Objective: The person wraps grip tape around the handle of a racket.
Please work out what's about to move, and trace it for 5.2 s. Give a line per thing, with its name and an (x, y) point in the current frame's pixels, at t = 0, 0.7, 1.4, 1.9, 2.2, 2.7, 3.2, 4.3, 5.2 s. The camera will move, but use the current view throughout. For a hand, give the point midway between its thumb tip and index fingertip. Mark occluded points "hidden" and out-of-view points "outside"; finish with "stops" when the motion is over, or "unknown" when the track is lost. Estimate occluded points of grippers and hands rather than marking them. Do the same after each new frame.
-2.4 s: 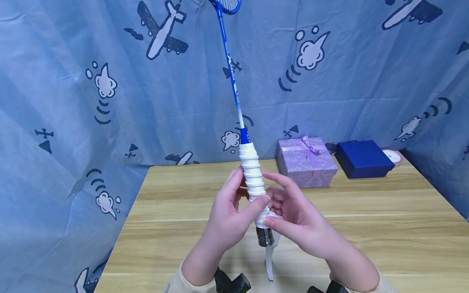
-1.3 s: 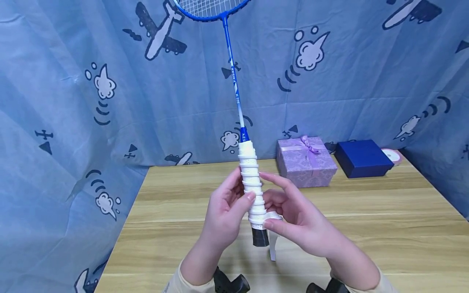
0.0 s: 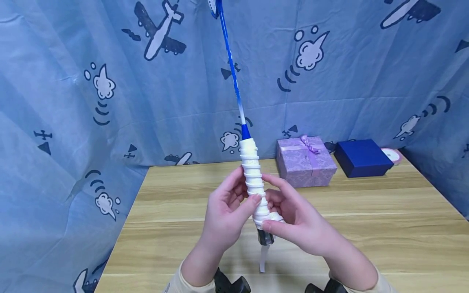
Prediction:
blue badminton racket: (233, 72) (227, 72) (224, 72) (214, 76) (227, 77) (219, 72) (224, 68) (220, 69) (209, 71)

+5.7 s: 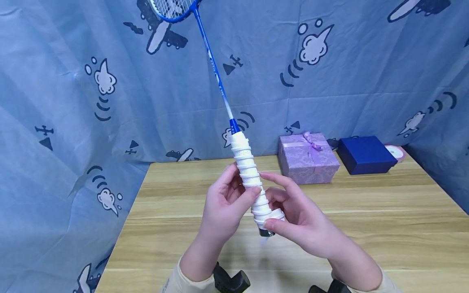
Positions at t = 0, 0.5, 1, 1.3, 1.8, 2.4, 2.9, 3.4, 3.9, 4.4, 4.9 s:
blue badminton racket: (214, 65) (221, 61) (211, 63) (220, 60) (210, 62) (215, 58) (218, 58) (218, 55) (213, 55) (203, 60) (207, 62)

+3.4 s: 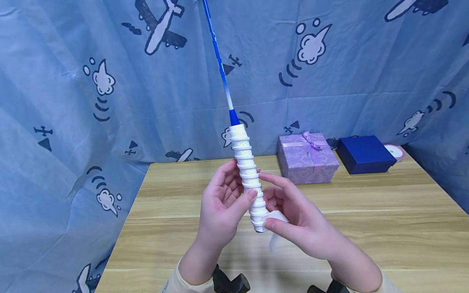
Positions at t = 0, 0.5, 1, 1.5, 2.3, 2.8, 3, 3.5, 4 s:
blue badminton racket: (218, 55) (213, 55) (202, 60) (206, 62) (219, 60) (220, 60) (215, 60) (222, 53) (228, 52)

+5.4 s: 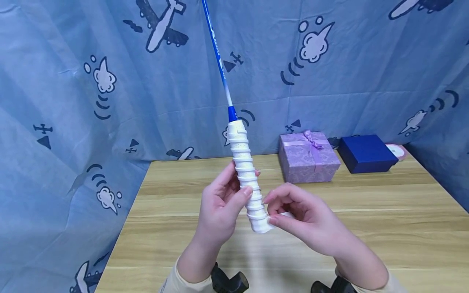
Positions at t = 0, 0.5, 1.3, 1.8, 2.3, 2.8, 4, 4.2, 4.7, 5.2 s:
blue badminton racket: (218, 52) (221, 49) (218, 51) (225, 51) (207, 53) (207, 52) (187, 60) (192, 59) (194, 57) (191, 61)
right hand: (277, 212) (275, 212) (273, 212) (275, 214) (276, 213) (267, 213) (278, 213) (277, 215) (280, 222) (278, 220)

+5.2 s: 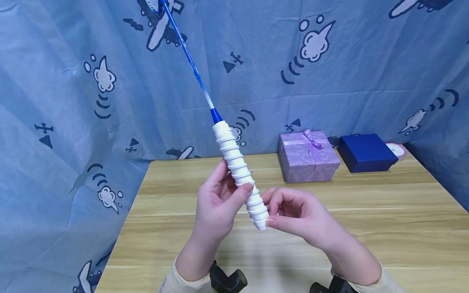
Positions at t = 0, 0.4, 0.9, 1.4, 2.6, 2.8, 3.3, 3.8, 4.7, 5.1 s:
blue badminton racket: (191, 60) (192, 61) (187, 61) (168, 70) (205, 90) (202, 101) (173, 137) (177, 183) (199, 233) (203, 236)
white grip tape: (242, 176) (242, 179) (242, 181) (242, 184) (279, 208) (279, 212) (281, 224) (292, 218) (295, 229) (297, 231)
left hand: (255, 171) (257, 175) (253, 168) (253, 172) (237, 183) (246, 183) (251, 194) (246, 206) (258, 233) (262, 236)
right hand: (278, 219) (279, 221) (281, 218) (274, 210) (310, 240) (313, 242) (320, 241) (331, 228) (333, 229) (336, 232)

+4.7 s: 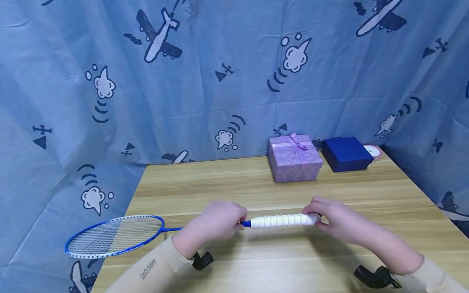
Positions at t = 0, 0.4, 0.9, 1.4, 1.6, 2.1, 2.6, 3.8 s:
blue badminton racket: (194, 228) (198, 231) (199, 234) (202, 235) (203, 237) (203, 238) (205, 237) (233, 238)
white grip tape: (283, 221) (285, 223) (284, 229) (286, 231) (286, 233) (286, 232) (289, 232) (317, 230)
left hand: (249, 226) (253, 229) (253, 233) (255, 234) (256, 236) (256, 235) (259, 235) (284, 235)
right hand: (316, 219) (320, 222) (318, 227) (320, 229) (321, 230) (321, 231) (324, 230) (352, 226)

